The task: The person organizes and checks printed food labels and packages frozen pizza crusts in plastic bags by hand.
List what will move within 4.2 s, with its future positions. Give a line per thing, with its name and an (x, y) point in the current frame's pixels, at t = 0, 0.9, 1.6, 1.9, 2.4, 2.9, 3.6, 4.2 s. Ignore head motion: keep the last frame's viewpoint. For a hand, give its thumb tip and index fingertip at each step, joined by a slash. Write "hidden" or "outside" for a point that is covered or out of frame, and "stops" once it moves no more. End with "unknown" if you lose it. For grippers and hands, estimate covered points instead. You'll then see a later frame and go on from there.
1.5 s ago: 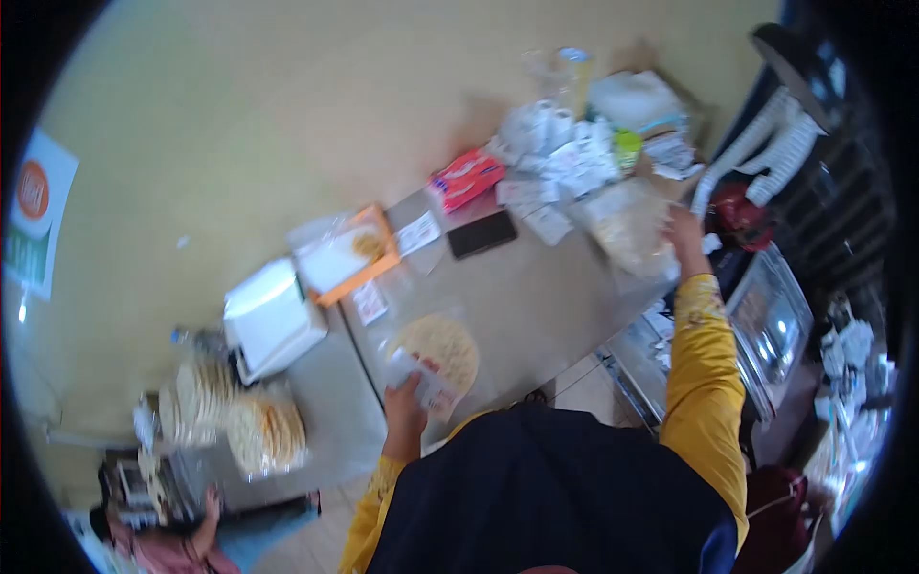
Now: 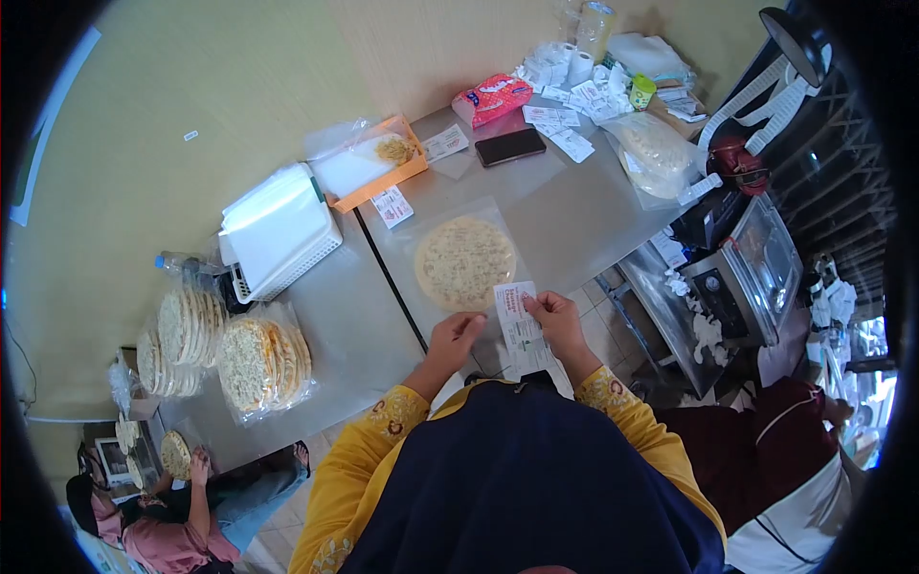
pizza in clear plastic bag: (465, 263) (465, 263) (469, 273) (469, 279) (507, 247) (659, 133) (653, 141) (627, 154)
white printed food label: (518, 321) (504, 355) (462, 272) (462, 275) (484, 241) (643, 125) (655, 134) hidden
left hand: (483, 325)/(481, 321) (453, 318)/(452, 305) (473, 333)/(475, 319) (457, 347)/(452, 346) (471, 287)/(480, 288) (640, 166)/(639, 168) (483, 299)/(487, 298) (338, 442)/(344, 436)
right hand: (525, 301)/(526, 309) (513, 344)/(514, 347) (483, 273)/(479, 273) (540, 294)/(538, 294) (541, 227)/(540, 230) (699, 137)/(696, 135) (694, 132)/(699, 129) (504, 127)/(507, 119)

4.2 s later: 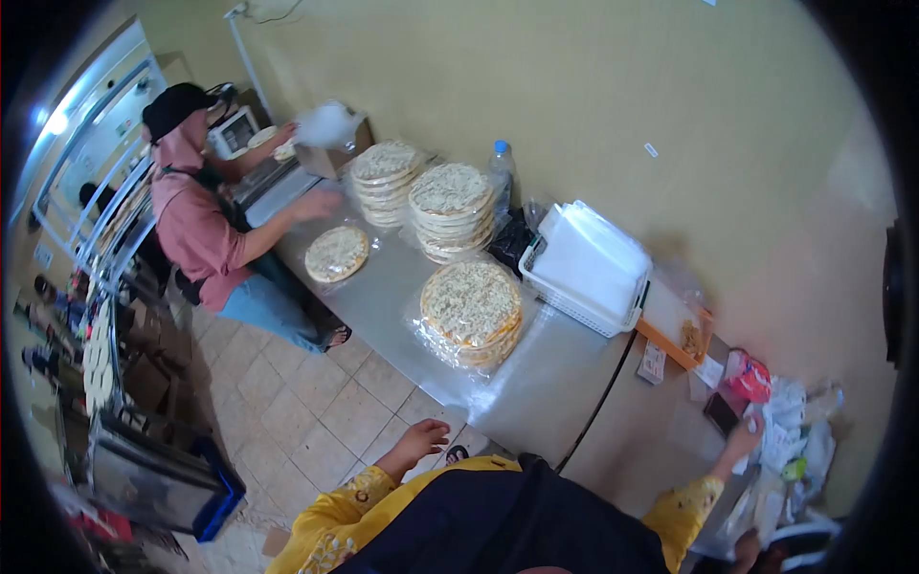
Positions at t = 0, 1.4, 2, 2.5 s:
left hand: (447, 430)/(451, 429) (383, 403)/(387, 403) (282, 344)/(269, 298) (260, 379)/(261, 368)
right hand: (748, 418)/(752, 415) (613, 282)/(617, 285) (316, 329)/(328, 326) (281, 379)/(289, 384)

